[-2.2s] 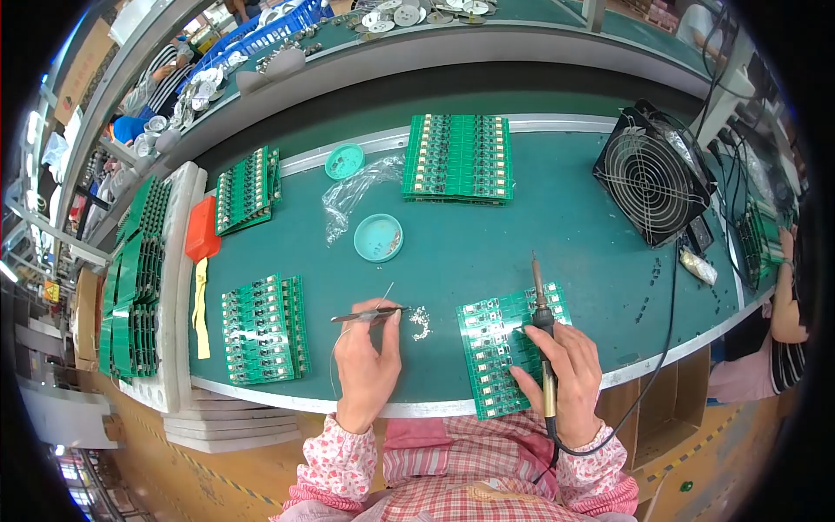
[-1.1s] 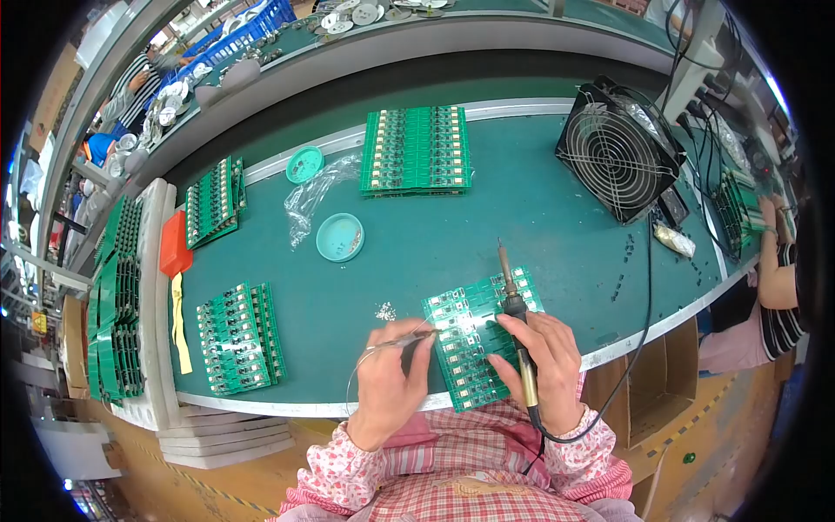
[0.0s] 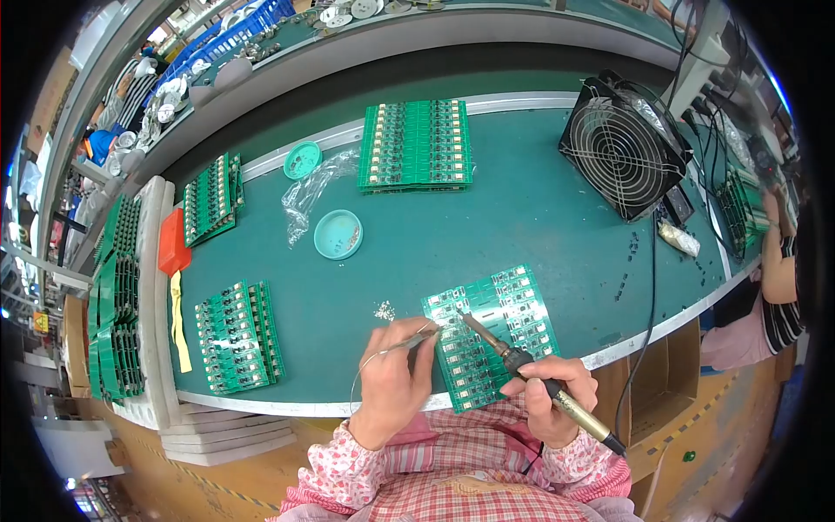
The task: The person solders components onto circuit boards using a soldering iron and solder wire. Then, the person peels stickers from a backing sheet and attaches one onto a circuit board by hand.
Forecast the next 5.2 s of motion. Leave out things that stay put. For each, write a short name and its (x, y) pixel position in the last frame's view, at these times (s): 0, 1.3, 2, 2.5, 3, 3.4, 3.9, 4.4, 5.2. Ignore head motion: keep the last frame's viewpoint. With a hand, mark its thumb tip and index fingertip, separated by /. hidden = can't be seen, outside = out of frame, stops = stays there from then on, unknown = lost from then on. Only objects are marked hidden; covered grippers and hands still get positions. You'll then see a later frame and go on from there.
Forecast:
soldering iron: (532, 373) (521, 371) (527, 379) (544, 335) (547, 334) (547, 333) (549, 336) stops
metal tweezers: (411, 341) (411, 341) (412, 340) (396, 343) (331, 315) (337, 314) (338, 312) (340, 317) (403, 350)
thin solder wire: (374, 355) (375, 355) (374, 356) (361, 356) (311, 333) (315, 332) (314, 333) (315, 338) (371, 362)
left hand: (429, 339)/(430, 328) (429, 340)/(430, 328) (429, 338)/(430, 329) (418, 338)/(416, 328) (358, 316)/(353, 309) (361, 314)/(356, 304) (359, 311)/(355, 306) (362, 315)/(356, 308) (424, 349)/(426, 339)
right hand: (516, 380)/(524, 366) (505, 367)/(505, 360) (507, 381)/(509, 371) (527, 344)/(533, 323) stops

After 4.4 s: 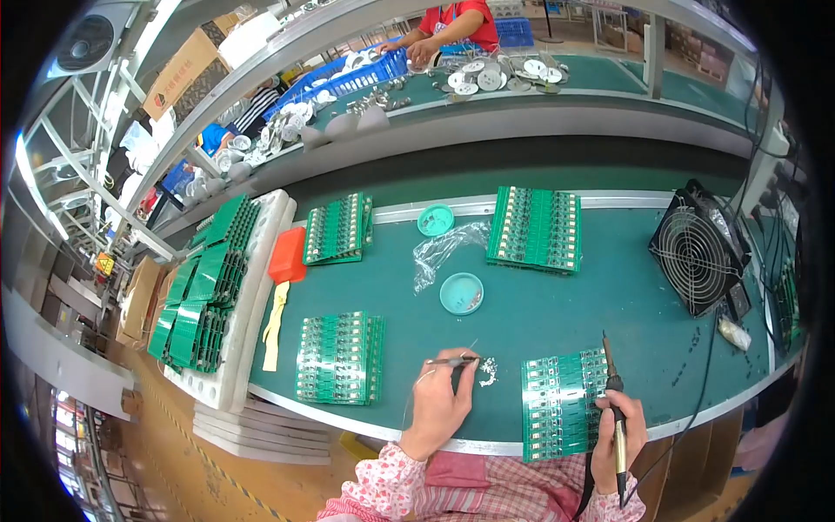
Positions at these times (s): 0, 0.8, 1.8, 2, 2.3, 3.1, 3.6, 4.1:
soldering iron: (616, 403) (616, 407) (601, 442) (598, 445) (597, 442) (593, 444) (586, 448) (602, 433)
metal tweezers: (453, 361) (498, 399) (506, 403) stops
thin solder wire: (425, 375) (469, 403) stops
left hand: (471, 364)/(469, 357) (514, 402)/(519, 393) stops
right hand: (605, 409)/(611, 393) (602, 411)/(609, 393) (595, 452)/(595, 437) (589, 451)/(590, 438) (586, 448)/(587, 436) (580, 438)/(580, 432) (570, 446)/(569, 437) (585, 436)/(592, 420)

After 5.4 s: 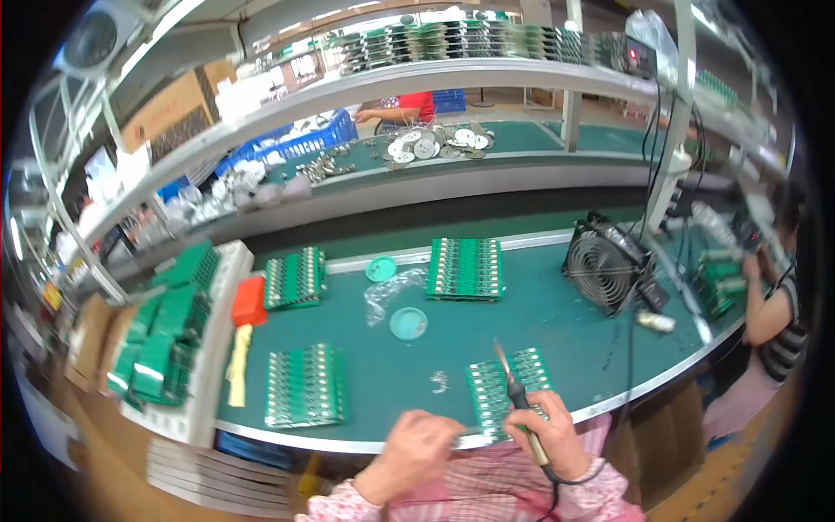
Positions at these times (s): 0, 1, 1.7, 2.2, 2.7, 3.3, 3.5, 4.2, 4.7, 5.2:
soldering iron: (522, 407) (551, 383) (551, 385) (550, 385) (548, 385) (548, 387) (548, 387) (559, 391) (550, 418) (548, 420)
metal tweezers: (450, 436) (406, 375) (396, 380) (396, 382) (415, 387) (450, 403) (451, 406) (456, 409) stops
thin solder wire: hidden (384, 383) (377, 384) (379, 386) (397, 390) (428, 405) (429, 407) stops
left hand: (450, 445)/(459, 431) (421, 378)/(421, 370) (414, 382)/(415, 374) (414, 383)/(417, 375) (437, 387)/(440, 379) (464, 402)/(469, 393) (466, 404)/(470, 395) stops
right hand: (507, 429)/(511, 419) (533, 398)/(533, 385) (537, 398)/(535, 389) (532, 399)/(531, 388) (531, 399)/(531, 384) (530, 400)/(531, 386) (531, 400)/(532, 386) (538, 408)/(540, 393) (543, 424)/(542, 415) (540, 422)/(539, 415)

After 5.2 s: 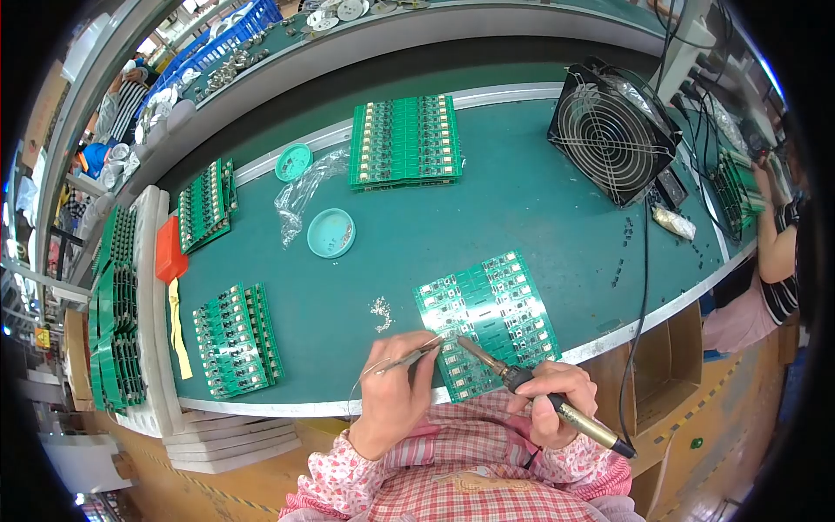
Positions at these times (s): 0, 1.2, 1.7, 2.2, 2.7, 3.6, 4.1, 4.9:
soldering iron: (538, 393) (526, 393) (519, 334) (490, 344) (474, 369) (522, 315) stops
metal tweezers: (408, 358) (410, 357) (408, 361) (419, 382) (417, 404) (325, 314) stops
thin solder wire: (373, 367) (374, 367) (372, 371) (387, 380) (382, 398) (302, 335) stops
left hand: (428, 351)/(429, 339) (428, 351)/(431, 340) (432, 353)/(431, 342) (431, 373)/(441, 356) (425, 392)/(439, 382) (353, 316)/(343, 305) stops
right hand: (526, 397)/(524, 383) (507, 398)/(503, 388) (504, 348)/(501, 324) (465, 366)/(461, 345) (453, 396)/(457, 383) (491, 343)/(502, 305) stops

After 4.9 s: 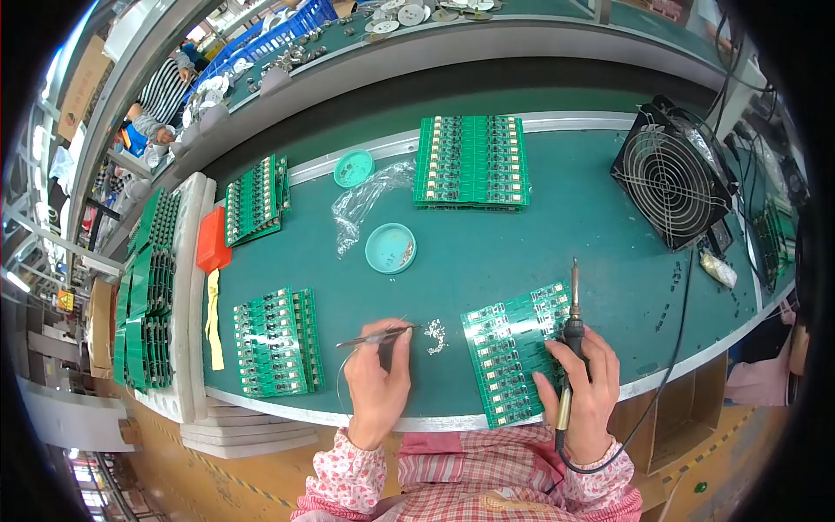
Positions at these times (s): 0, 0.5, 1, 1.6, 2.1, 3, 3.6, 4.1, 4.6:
soldering iron: (571, 350) (574, 354) (574, 355) (587, 367) (579, 444) (571, 430) (559, 434) (560, 435) (572, 434)
metal tweezers: (377, 335) (421, 382) (450, 393) (452, 395) stops
thin solder wire: (352, 352) (394, 388) (416, 399) (417, 404) stops
left hand: (404, 334)/(397, 324) (449, 379)/(448, 368) (470, 391)/(471, 379) (474, 390)/(475, 380) stops
right hand: (540, 376)/(553, 345) (542, 376)/(557, 345) (543, 376)/(558, 347) (552, 387)/(571, 358) (560, 447)/(566, 432) (556, 425)/(558, 419) (539, 432)/(544, 423) (535, 435)/(540, 426) (553, 434)/(557, 425)

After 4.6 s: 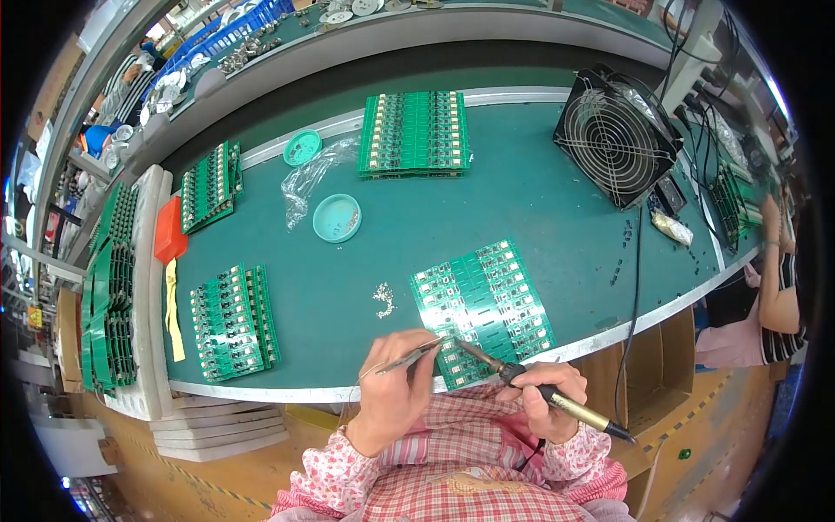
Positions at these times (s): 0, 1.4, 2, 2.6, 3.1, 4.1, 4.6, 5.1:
soldering iron: (535, 386) (533, 378) (480, 342) (465, 336) (485, 332) (512, 321) (511, 319) (521, 324)
metal tweezers: (410, 356) (408, 357) (398, 366) (424, 376) (409, 378) (337, 320) (336, 323) (350, 331)
thin solder wire: (372, 369) (373, 368) (365, 378) (356, 388) (339, 385) (309, 334) (310, 332) (326, 340)
green circuit board panel: (481, 313) (481, 313) (471, 295) (460, 296) stops
left hand: (429, 351)/(429, 338) (429, 351)/(429, 338) (410, 362)/(414, 350) (406, 388)/(412, 370) (386, 387)/(393, 372) (361, 325)/(354, 310) (363, 324)/(362, 312) unknown
right hand: (514, 389)/(517, 379) (511, 384)/(512, 371) (456, 369)/(457, 331) (449, 369)/(454, 356) (470, 355)/(468, 334) (480, 357)/(490, 315) (477, 357)/(488, 314) unknown

